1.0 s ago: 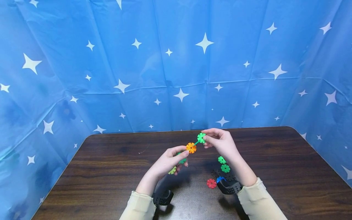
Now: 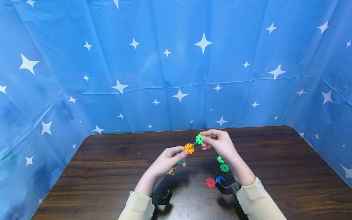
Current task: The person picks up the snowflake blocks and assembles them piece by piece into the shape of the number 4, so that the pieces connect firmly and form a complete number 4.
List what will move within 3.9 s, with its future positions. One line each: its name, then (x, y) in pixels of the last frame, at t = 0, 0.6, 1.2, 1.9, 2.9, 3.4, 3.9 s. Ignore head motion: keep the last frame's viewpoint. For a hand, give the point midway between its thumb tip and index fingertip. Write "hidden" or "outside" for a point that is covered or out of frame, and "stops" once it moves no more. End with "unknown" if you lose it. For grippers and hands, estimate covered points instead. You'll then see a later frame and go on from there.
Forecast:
chain of multicolored snowflake blocks: (189, 149) (189, 148) (189, 150) (189, 155) (181, 138) (176, 142) (174, 147)
left hand: (185, 150) (184, 150) (185, 150) (175, 145) (167, 132) (167, 132) (170, 133)
right hand: (195, 134) (195, 134) (195, 136) (194, 148) (185, 142) (177, 150) (171, 156)

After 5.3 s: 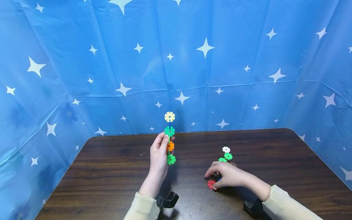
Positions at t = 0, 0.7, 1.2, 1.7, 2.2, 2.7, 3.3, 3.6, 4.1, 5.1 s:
red snowflake block: (211, 184) (211, 184) (212, 184) (210, 178) (189, 151) (180, 153) (177, 155) (176, 156) (175, 155) (172, 155)
right hand: (203, 177) (205, 180) (207, 179) (203, 173) (185, 146) (176, 149) (174, 150) (172, 150) (170, 148) (169, 151)

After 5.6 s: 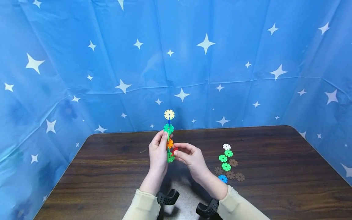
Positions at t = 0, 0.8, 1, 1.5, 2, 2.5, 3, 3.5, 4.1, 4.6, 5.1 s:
blue snowflake block: (223, 179) (223, 179) (223, 179) (223, 179) (223, 179) (221, 179) (221, 179) (221, 179) (215, 167) (192, 141) (185, 145)
right hand: (171, 145) (193, 150) (201, 159) (214, 173) (214, 173) (213, 173) (214, 174) (214, 173) (207, 161) (189, 138) (182, 141)

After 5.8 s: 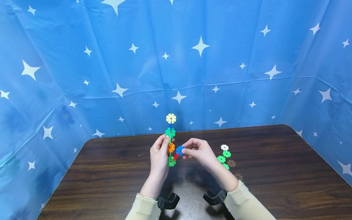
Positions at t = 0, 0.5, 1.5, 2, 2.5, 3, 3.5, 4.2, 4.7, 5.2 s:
brown snowflake block: (214, 171) (214, 171) (214, 171) (214, 171) (214, 171) (214, 173) (209, 166) (192, 141) (189, 145) (187, 146)
right hand: (178, 146) (178, 147) (198, 151) (207, 164) (208, 167) (209, 167) (203, 162) (188, 137) (185, 142) (184, 144)

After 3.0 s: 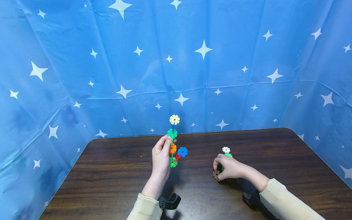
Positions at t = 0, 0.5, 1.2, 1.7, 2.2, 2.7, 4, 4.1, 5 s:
brown snowflake block: (216, 175) (211, 168) (194, 143) (191, 146) (189, 148) (188, 149) (186, 149) (186, 149) (188, 147)
right hand: (211, 169) (204, 163) (190, 139) (187, 143) (186, 145) (186, 147) (184, 147) (184, 147) (201, 146)

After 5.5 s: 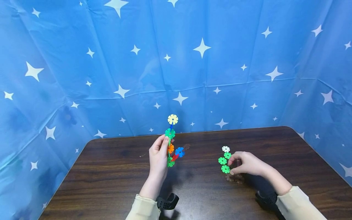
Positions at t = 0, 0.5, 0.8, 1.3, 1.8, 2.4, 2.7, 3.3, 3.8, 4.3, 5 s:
brown snowflake block: (239, 179) (239, 179) (239, 179) (238, 176) (212, 149) (195, 140) (194, 141) (192, 142) stops
right hand: (221, 164) (230, 174) (231, 175) (231, 170) (205, 146) (192, 137) (191, 138) (190, 140) (189, 143) (189, 144) (187, 141)

